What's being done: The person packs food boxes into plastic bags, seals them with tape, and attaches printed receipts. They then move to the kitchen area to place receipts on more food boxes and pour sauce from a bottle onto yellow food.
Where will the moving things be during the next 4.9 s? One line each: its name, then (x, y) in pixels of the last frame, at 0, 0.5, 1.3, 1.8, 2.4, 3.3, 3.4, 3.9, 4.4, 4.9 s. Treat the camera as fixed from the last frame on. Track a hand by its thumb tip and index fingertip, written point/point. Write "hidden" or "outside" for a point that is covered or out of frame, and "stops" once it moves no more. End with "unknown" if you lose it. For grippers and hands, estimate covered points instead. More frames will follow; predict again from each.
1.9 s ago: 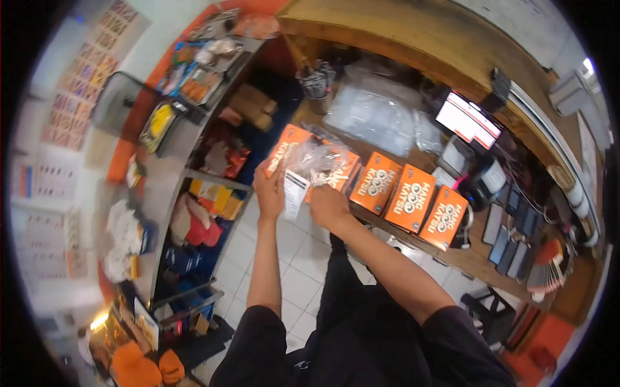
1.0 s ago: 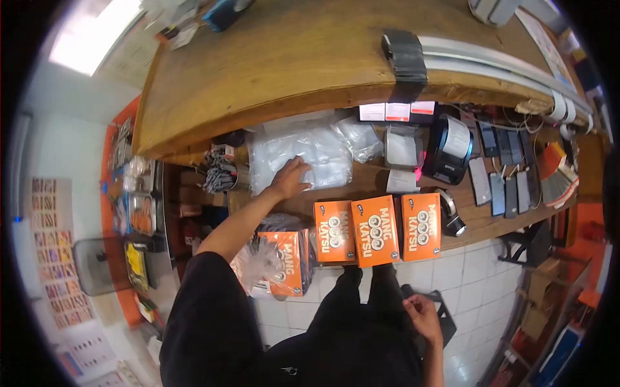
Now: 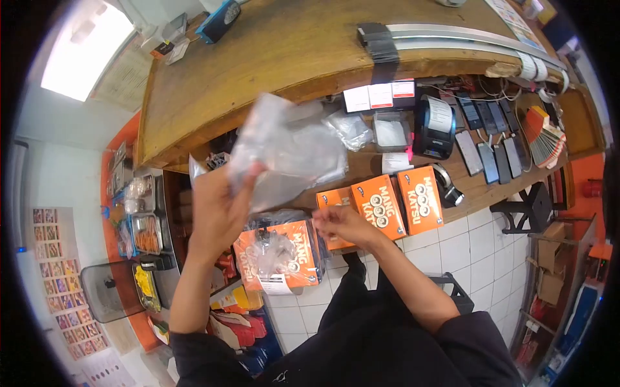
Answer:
tied plastic bag of food boxes with receipt: (277, 255) (277, 255) (277, 255) (277, 255) (277, 255) (277, 255) (277, 255) (277, 255) (276, 254) (254, 279)
clear plastic bag: (276, 150) (204, 360) outside (478, 342) (464, 316) (419, 352) (421, 363) (360, 373) (290, 370) (287, 384)
right hand: (318, 226)/(316, 220) (290, 332)/(260, 327) outside/(413, 385) (458, 373)/(473, 359) (497, 295)/(498, 290) (479, 307)/(485, 313) (456, 335)/(469, 335) (364, 303)/(364, 295) (284, 267)/(279, 232) (199, 274)/(202, 274)

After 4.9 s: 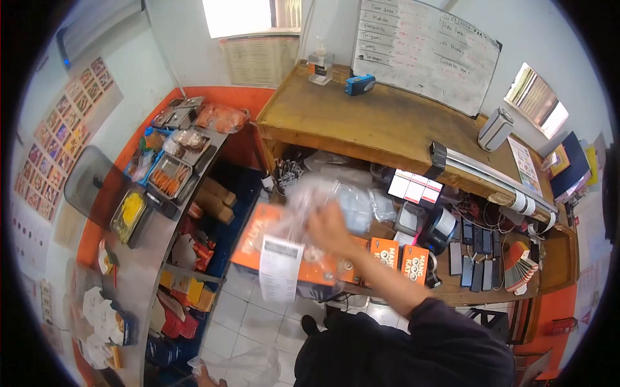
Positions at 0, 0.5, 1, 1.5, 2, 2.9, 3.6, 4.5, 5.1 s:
tied plastic bag of food boxes with receipt: (289, 253) (385, 107) (371, 116) stops
clear plastic bag: (242, 368) (254, 323) (293, 283) (270, 288) (270, 274) (303, 288) (283, 246) (273, 246) (257, 244)
orange Mang Katsu food box: (385, 255) (385, 255) (385, 255) (385, 255) (385, 255) (382, 259) (326, 299) (304, 256) (304, 256)
orange Mang Katsu food box: (414, 264) (414, 264) (414, 264) (414, 264) (414, 264) (414, 264) (414, 264) (414, 264) (338, 230)
left hand: (223, 381)/(204, 366) (232, 343)/(215, 324) (263, 296)/(236, 263) (220, 312)/(206, 284) (210, 308)/(203, 282) (250, 291)/(261, 249) (269, 282)/(271, 229) (235, 265)/(237, 223) (237, 266)/(232, 221)
right hand: (306, 205)/(302, 208) (405, 18)/(400, 37) (373, 136)/(378, 120) (289, 275)/(290, 269) (315, 280)/(314, 273) (375, 260)/(401, 244) (314, 296)/(328, 269) (345, 231)/(335, 229) (329, 237)/(348, 200)

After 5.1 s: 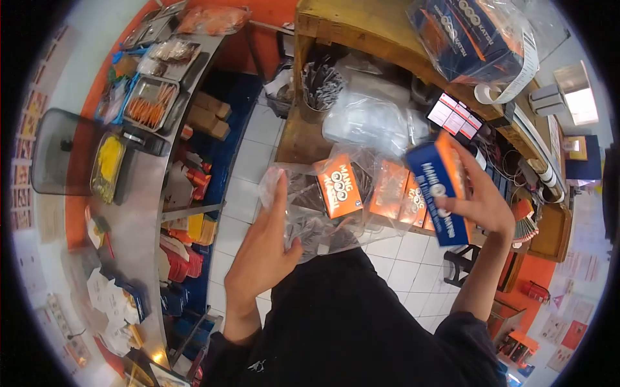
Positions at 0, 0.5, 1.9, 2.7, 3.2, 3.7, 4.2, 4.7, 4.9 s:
clear plastic bag: (325, 208) (339, 211) (343, 204) (319, 215) (335, 209) (343, 204) (352, 210) (341, 212) (336, 218)
orange Mang Katsu food box: (441, 191) (303, 192) (303, 191) (303, 191) (303, 191) (303, 191) (303, 191) hidden hidden
orange Mang Katsu food box: (388, 190) (388, 190) (385, 181) (368, 180) (345, 175) (348, 178) (375, 189) stops
orange Mang Katsu food box: (414, 201) (414, 201) (414, 201) (414, 201) (414, 201) (414, 201) (416, 187) (367, 243) (309, 198)
left hand: (293, 241)/(278, 174) (292, 246)/(276, 184) (283, 236)/(281, 180) (284, 224)/(264, 152) (277, 248)/(277, 179) (285, 238)/(288, 171) (285, 247)/(284, 178) (287, 241)/(284, 171) (286, 249)/(277, 178)
right hand: (439, 205)/(445, 146) (289, 193)/(312, 174) (372, 180)/(387, 167) (366, 215)/(382, 137) (329, 180)/(335, 158) (334, 209)/(336, 186) (393, 192)/(423, 172) (334, 242)/(341, 190) (279, 199)/(305, 164)

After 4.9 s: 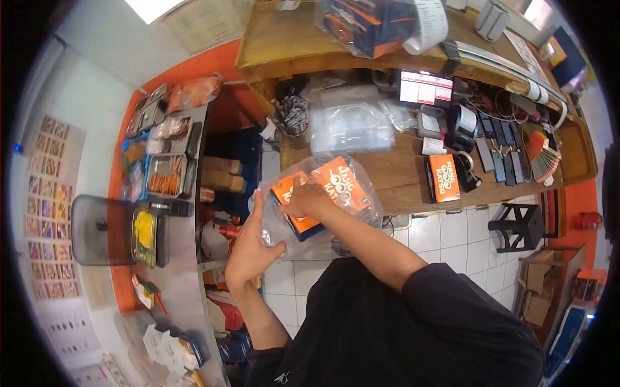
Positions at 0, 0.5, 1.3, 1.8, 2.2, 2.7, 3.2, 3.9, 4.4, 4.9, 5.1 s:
clear plastic bag: (315, 208) (314, 209) (276, 210) (306, 205) (362, 177) (394, 182) (388, 183) (400, 179) (387, 186) (387, 182) (384, 181)
orange Mang Katsu food box: (444, 178) (444, 178) (305, 185) (316, 193) (385, 182) stops
left hand: (281, 244)/(258, 191) (272, 238)/(252, 191) (260, 224)/(252, 190) (255, 245)/(243, 207) (307, 165)/(300, 153) (344, 240)/(311, 183) (384, 186)/(382, 178) (370, 217)/(350, 186) (387, 205)/(383, 183) (391, 210)/(381, 187) (400, 214)/(382, 184)
right hand: (280, 214)/(296, 181) (357, 198)/(338, 183) (323, 227)/(316, 138) (329, 204)/(306, 186) (430, 171)/(431, 166) (459, 207)/(454, 158) (404, 191)/(390, 179) (448, 180)/(439, 167) (402, 204)/(394, 191) (393, 194)/(385, 183) (387, 198)/(377, 191)

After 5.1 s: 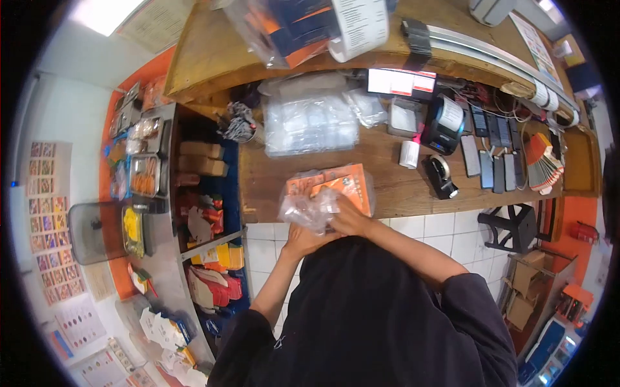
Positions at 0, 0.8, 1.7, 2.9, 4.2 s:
clear plastic bag: (325, 198) (333, 193) (368, 153) (355, 167) (353, 165)
left hand: (339, 235)/(324, 200) (338, 206)/(329, 191) (356, 159)/(357, 146) (325, 178)/(326, 172) (345, 180)/(341, 173)
right hand: (323, 219)/(315, 209) (399, 119)/(401, 115) (405, 123)/(404, 122) (354, 172)/(350, 169) (360, 179)/(360, 174)

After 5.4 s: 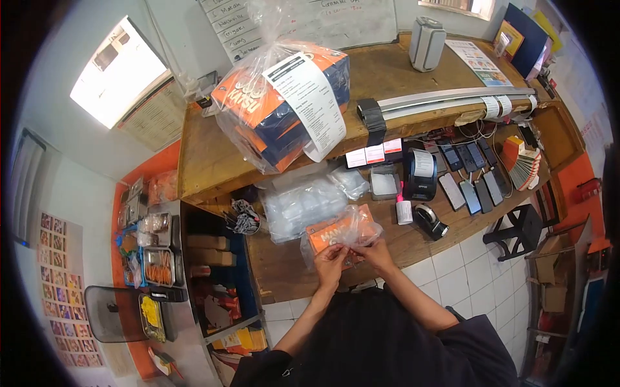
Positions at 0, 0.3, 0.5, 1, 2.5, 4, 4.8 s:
tied plastic bag of food boxes with receipt: (283, 104) (283, 104) (283, 104) (283, 104) (314, 265) (325, 250) (322, 252)
clear plastic bag: (340, 235) (339, 234) (340, 236) (342, 241) (379, 247) (382, 238) (383, 236)
orange Mang Katsu food box: (339, 232) (339, 232) (339, 232) (343, 240) (384, 247) (386, 239) (386, 235)
left hand: (345, 247)/(344, 245) (345, 247)/(345, 244) (346, 249)/(343, 247) (288, 180)/(275, 168) (308, 279)/(302, 258) (314, 249)/(316, 237) (306, 243)/(306, 235)
right hand: (353, 245)/(352, 244) (351, 247)/(350, 246) (352, 248)/(352, 244) (342, 248)/(350, 236) (394, 247)/(387, 236) (386, 251)/(383, 234) (328, 239)/(326, 231)

